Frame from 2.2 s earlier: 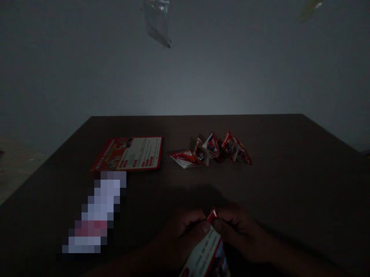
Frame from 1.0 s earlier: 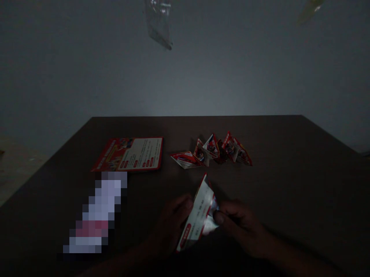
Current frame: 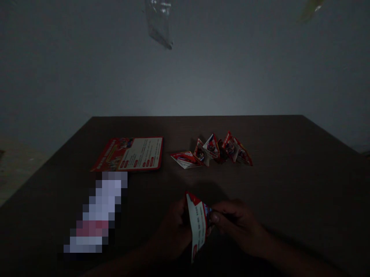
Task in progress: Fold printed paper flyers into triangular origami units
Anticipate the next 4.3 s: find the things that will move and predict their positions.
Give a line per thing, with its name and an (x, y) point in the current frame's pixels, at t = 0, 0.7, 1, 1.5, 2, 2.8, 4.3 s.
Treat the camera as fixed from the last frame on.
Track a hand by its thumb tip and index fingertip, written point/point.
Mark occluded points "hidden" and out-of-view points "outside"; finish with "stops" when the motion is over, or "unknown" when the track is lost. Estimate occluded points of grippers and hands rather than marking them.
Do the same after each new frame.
red and white folded flyer: (198, 222) (195, 224) (193, 215) (196, 215) (203, 213) (219, 199) (207, 198)
left hand: (213, 225)/(206, 217) (215, 228)/(204, 214) (197, 212)/(201, 195) (198, 216)/(203, 191) (202, 211)/(200, 187) (209, 225)/(201, 183) (203, 208)/(203, 201)
right hand: (210, 216)/(207, 229) (211, 222)/(207, 215) (210, 245)/(207, 204) (204, 249)/(203, 207) (214, 220)/(213, 205) (218, 207)/(211, 215) (226, 200)/(221, 186)

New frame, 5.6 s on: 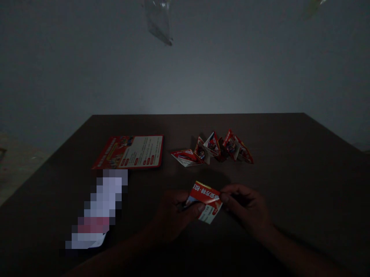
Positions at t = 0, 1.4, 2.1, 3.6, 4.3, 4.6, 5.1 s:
red and white folded flyer: (206, 202) (210, 229) (210, 229) (208, 204) (194, 201) (196, 204) (200, 214)
left hand: (203, 207)/(203, 208) (215, 230)/(206, 239) (215, 231)/(206, 239) (199, 214)/(198, 179) (204, 206)/(202, 205) (207, 213)/(200, 207) (214, 222)/(206, 222)
right hand: (220, 196)/(221, 197) (213, 212)/(212, 214) (212, 207)/(214, 215) (225, 192)/(229, 206) (215, 208)/(215, 218) stops

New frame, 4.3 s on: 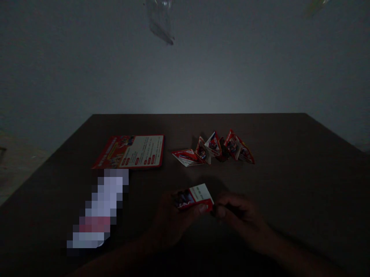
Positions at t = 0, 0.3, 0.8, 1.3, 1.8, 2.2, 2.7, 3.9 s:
red and white folded flyer: (195, 202) (197, 205) (202, 214) (207, 227) (205, 219) (206, 226) (214, 244) (213, 245)
left hand: (205, 207)/(204, 205) (208, 213)/(201, 207) (215, 223)/(207, 222) (218, 239)/(204, 225) (217, 228)/(206, 230) (214, 229)/(205, 236) (218, 251)/(199, 249) (218, 253)/(207, 256)
right hand: (216, 209)/(216, 218) (216, 213)/(216, 220) (217, 211)/(218, 219) (228, 191)/(227, 203) (216, 207)/(216, 216) (215, 214)/(215, 223) (212, 224)/(213, 230) (209, 223)/(211, 232)

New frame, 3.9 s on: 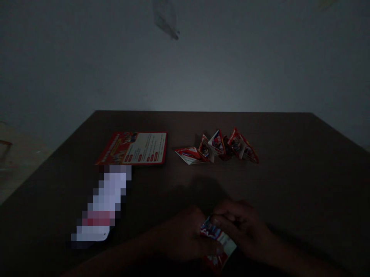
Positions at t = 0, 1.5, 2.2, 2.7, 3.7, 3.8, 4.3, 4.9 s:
red and white folded flyer: (216, 242) (218, 219) (216, 215) (214, 197) (207, 197) stops
left hand: (221, 251)/(210, 254) (217, 213)/(219, 225) (216, 210)/(218, 218) (197, 203)/(199, 178) (213, 216)/(218, 211) (213, 217)/(215, 211) (199, 204)/(201, 198) (195, 198)/(196, 197)
right hand: (212, 221)/(214, 230) (225, 197)/(224, 206) (222, 201)/(215, 200) (224, 187)/(229, 178) (220, 216)/(209, 204) (220, 213)/(207, 206) (222, 206)/(212, 201) (225, 199)/(215, 198)

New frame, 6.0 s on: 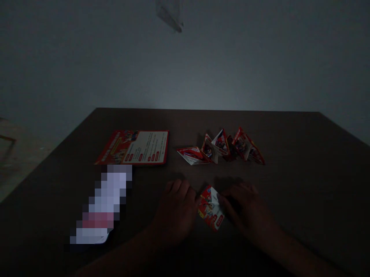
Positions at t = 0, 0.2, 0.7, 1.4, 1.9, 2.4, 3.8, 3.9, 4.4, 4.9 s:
left hand: (197, 198)/(194, 200) (198, 198)/(194, 200) (198, 198)/(194, 199) (199, 198)/(194, 200) (198, 197)/(194, 199) (198, 196)/(194, 199) (207, 216)/(209, 209) (207, 216)/(209, 209) (202, 218)/(205, 214) (189, 222)/(190, 223)
right hand: (223, 199)/(222, 202) (222, 199)/(221, 202) (223, 199)/(220, 200) (222, 198)/(218, 197) (224, 205)/(208, 190) (221, 203)/(208, 189) (217, 205)/(209, 191) (216, 205)/(209, 191) stops

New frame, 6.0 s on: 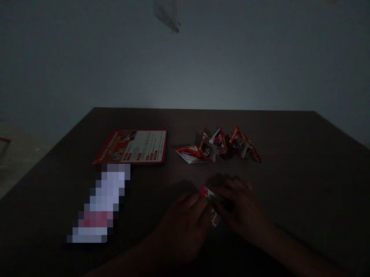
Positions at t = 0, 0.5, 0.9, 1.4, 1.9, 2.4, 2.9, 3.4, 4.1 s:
red and white folded flyer: (211, 205) (212, 205) (212, 204) (213, 205) (212, 205) (212, 204) (212, 203) (214, 197) (212, 200)
left hand: (209, 223)/(213, 214) (209, 222)/(211, 213) (209, 223)/(211, 214) (210, 221)/(212, 214) (211, 217)/(214, 208) (214, 230)/(213, 207) (213, 228)/(213, 208) (214, 220)/(216, 207) (210, 222)/(222, 195)
right hand: (215, 201)/(207, 190) (220, 199)/(208, 189) (224, 199)/(215, 192) (229, 203)/(225, 197) (226, 204)/(223, 204) (228, 201)/(224, 200) (225, 201)/(225, 207) (229, 195)/(233, 204) (227, 221)/(221, 218)

